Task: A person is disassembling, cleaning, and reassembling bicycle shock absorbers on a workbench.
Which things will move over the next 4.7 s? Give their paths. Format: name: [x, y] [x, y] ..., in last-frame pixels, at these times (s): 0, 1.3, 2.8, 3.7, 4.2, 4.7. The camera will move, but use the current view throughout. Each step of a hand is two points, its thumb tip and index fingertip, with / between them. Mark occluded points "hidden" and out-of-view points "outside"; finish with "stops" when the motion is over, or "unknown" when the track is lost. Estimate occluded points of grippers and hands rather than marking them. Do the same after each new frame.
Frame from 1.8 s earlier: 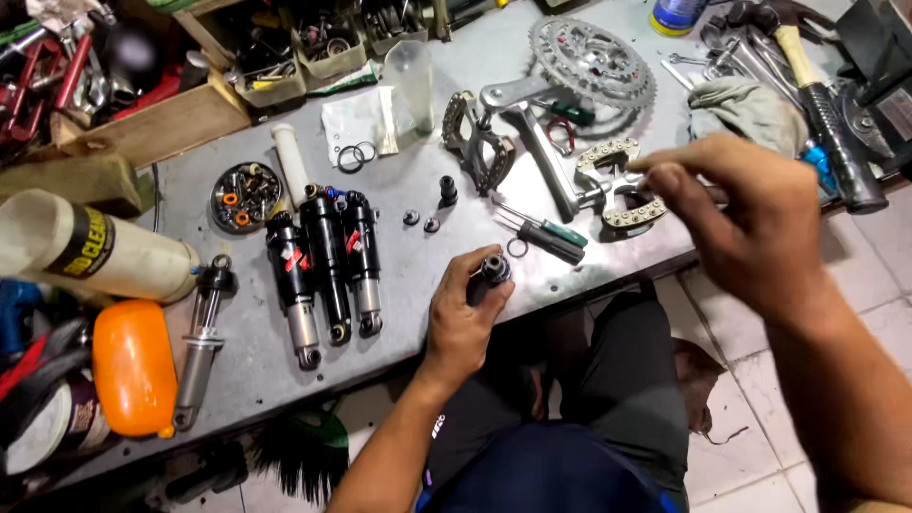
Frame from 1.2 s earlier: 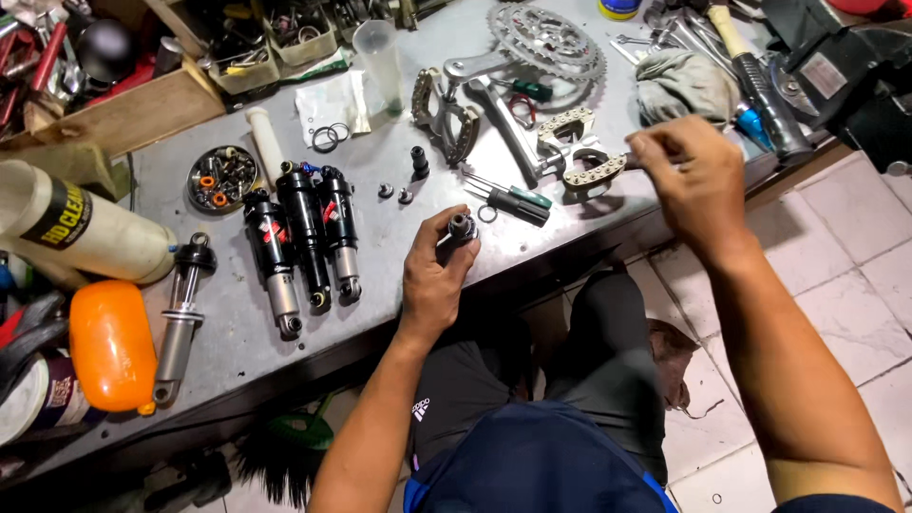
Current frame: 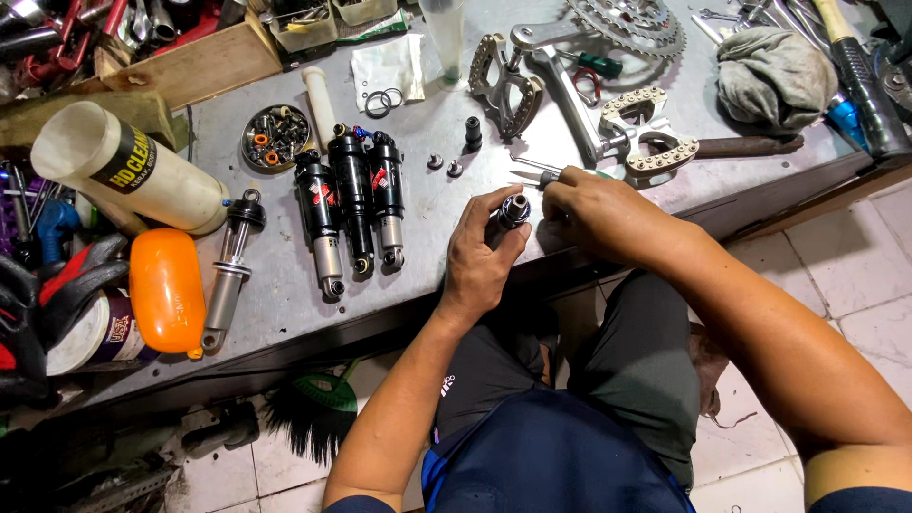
black and steel bottom bracket cartridge: [509, 215] [498, 211] [500, 217] [509, 242] [511, 248] hidden
thin metal ring: hidden [566, 240] [529, 220] [538, 235] stops
small cross-peen hammer: [720, 147] [720, 147] [720, 147] [699, 154] [719, 131] [683, 162]
green-handled hook pick: [539, 167] [570, 173] stops
black-handled pick tool: [542, 180] [561, 194] stops
left hand: [527, 224]/[516, 187] [514, 220]/[503, 199] [526, 227]/[522, 222] [508, 242]/[508, 238] [510, 249]/[512, 237] [519, 261]/[526, 242]
right hand: [560, 230]/[557, 219] [577, 246]/[575, 234] [536, 215]/[535, 219] [689, 170]/[686, 137] [724, 147]/[757, 119] unknown

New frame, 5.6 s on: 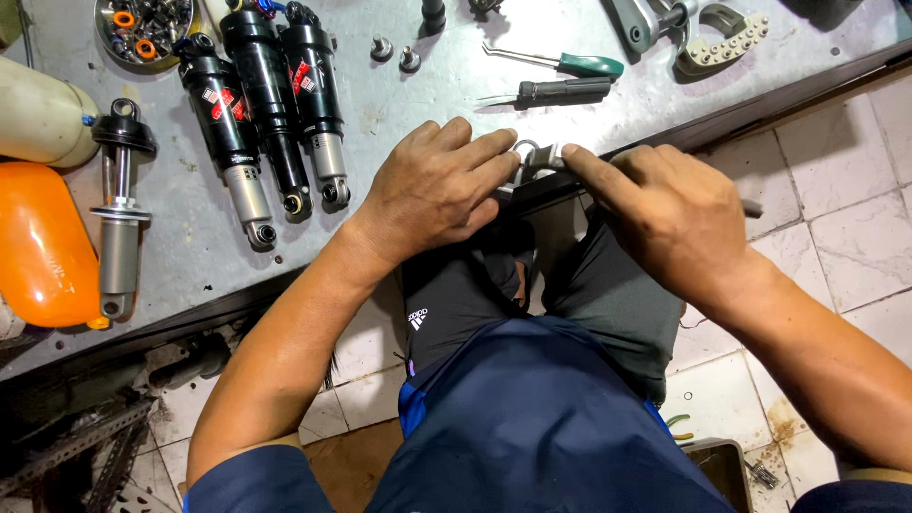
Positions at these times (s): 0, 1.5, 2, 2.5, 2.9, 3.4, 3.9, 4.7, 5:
small cross-peen hammer: [606, 171] [599, 147] [588, 162] [599, 154] [599, 153] [591, 155] [613, 139] [599, 146] [597, 174]
right hand: [589, 169]/[570, 149] [599, 151]/[587, 128] [579, 161]/[562, 142] [598, 161]/[589, 132] [599, 154]/[586, 130] [586, 157]/[575, 135] [613, 153]/[608, 123] [592, 152]/[585, 123] [591, 173]/[578, 154]

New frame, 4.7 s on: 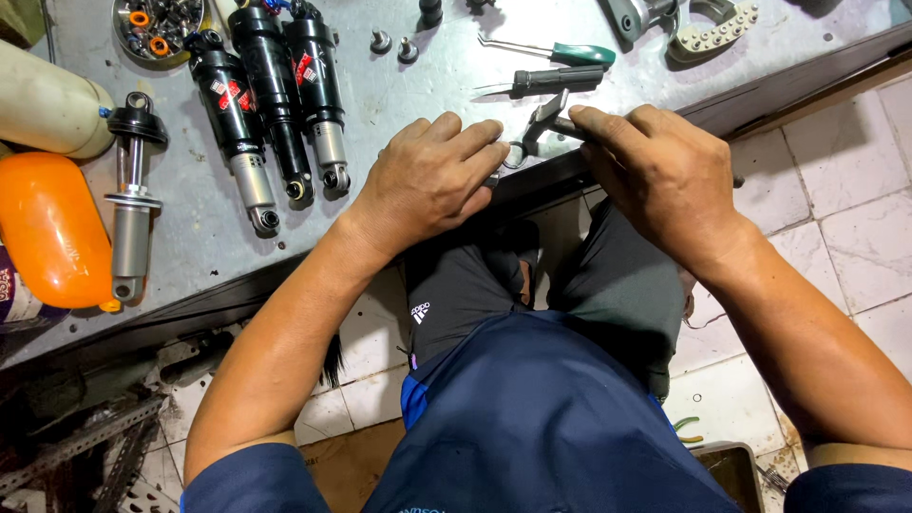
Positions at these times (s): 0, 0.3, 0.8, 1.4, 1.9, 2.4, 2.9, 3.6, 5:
black and steel bottom bracket cartridge: [473, 181] [465, 177] [451, 170] [448, 168] [448, 164] [448, 165] [445, 172] [498, 151] [441, 176]
small cross-peen hammer: [591, 134] [585, 158] [598, 141] [578, 162] [556, 146] [590, 141] [579, 135] [615, 134] [560, 117]
left hand: [481, 192]/[498, 147] [483, 191]/[496, 149] [487, 184]/[493, 149] [494, 177]/[501, 149] [498, 177]/[495, 160] [492, 169]/[517, 154] [494, 166]/[504, 161] [504, 162]/[502, 147] [484, 180]/[495, 160]
right hand: [586, 142]/[578, 113] [583, 160]/[570, 141] [572, 162]/[582, 137] [548, 174]/[547, 149] [537, 157]/[542, 141] [603, 157]/[585, 120] [586, 137]/[565, 118] [609, 148]/[611, 116] [574, 124]/[557, 111]

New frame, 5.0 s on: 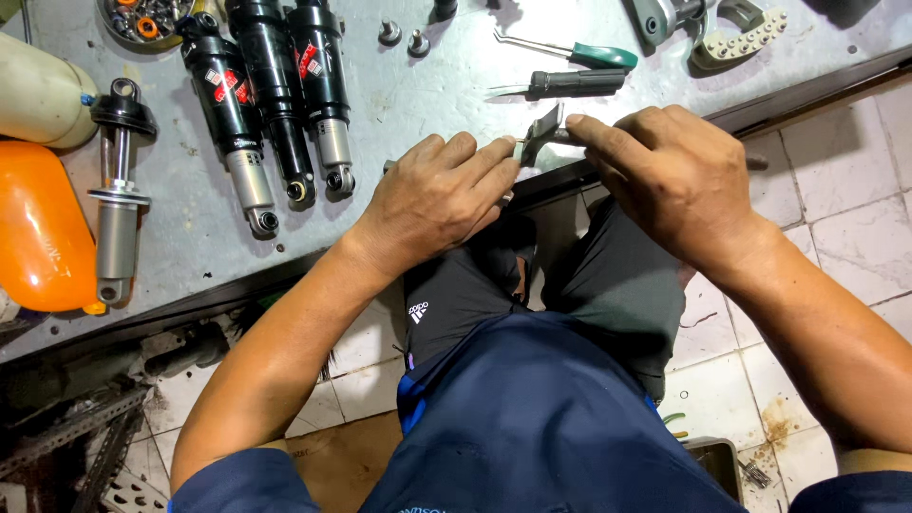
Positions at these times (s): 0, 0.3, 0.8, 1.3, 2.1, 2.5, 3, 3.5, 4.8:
black and steel bottom bracket cartridge: [450, 182] [452, 180] [449, 179] [472, 128] [458, 90] [485, 138] [481, 111] [494, 108] [502, 124]
thin metal ring: [522, 150] [520, 149] [520, 147] [506, 126] [545, 102] [566, 90] [578, 130] [551, 93] [515, 116]
small cross-peen hammer: [591, 138] [590, 152] outside outside outside stops
left hand: [494, 187]/[508, 169] [497, 185]/[499, 175] [506, 166]/[517, 158] [490, 126]/[483, 131] [494, 78]/[497, 88] [512, 158]/[495, 112] [520, 129]/[506, 77] [524, 127]/[516, 68] [527, 140]/[527, 82]
right hand: [592, 134]/[576, 120] [594, 144]/[578, 129] outside unknown

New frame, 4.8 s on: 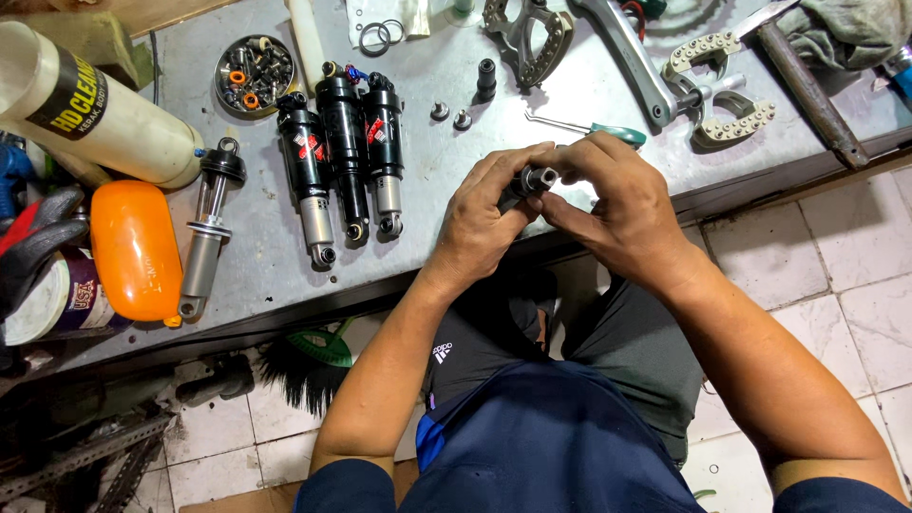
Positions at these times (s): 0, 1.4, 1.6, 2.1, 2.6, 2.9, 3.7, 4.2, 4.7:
black and steel bottom bracket cartridge: [527, 184] [529, 176] [527, 162] [536, 162] [544, 194] [549, 199] [529, 174] [519, 188] [527, 173]
thin metal ring: [539, 178] [527, 173] [526, 161] [532, 159] [550, 192] [556, 198] hidden hidden hidden
left hand: [548, 198]/[549, 152] [522, 173]/[542, 145] [517, 166]/[529, 139] [535, 174]/[538, 139] [572, 215]/[560, 166] [569, 219]/[564, 173] [548, 194]/[532, 161] [547, 188]/[526, 162] [544, 189]/[530, 149]
right hand: [537, 190]/[544, 162] [537, 164]/[537, 156] [545, 160]/[536, 147] [548, 170]/[544, 151] [566, 171]/[571, 179] [558, 179]/[577, 180] [560, 180]/[545, 164] [557, 196]/[543, 173] [568, 176]/[557, 159]

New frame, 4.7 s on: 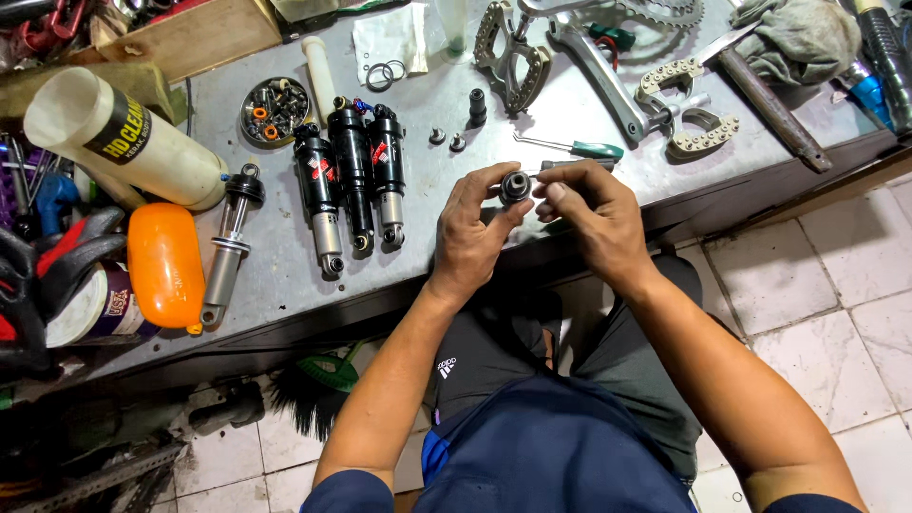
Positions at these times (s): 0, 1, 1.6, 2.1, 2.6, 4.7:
black and steel bottom bracket cartridge: [514, 188] [543, 208] [535, 201] [536, 203] [537, 202] [503, 180]
left hand: [531, 202]/[515, 166] [546, 218]/[553, 181] [547, 217]/[543, 180] [549, 218]/[542, 181] [548, 217]/[542, 182] [497, 190]/[499, 163]
right hand: [550, 189]/[541, 175] [551, 189]/[557, 195] [573, 177]/[578, 214] [567, 186]/[571, 194] [563, 189]/[568, 191] unknown

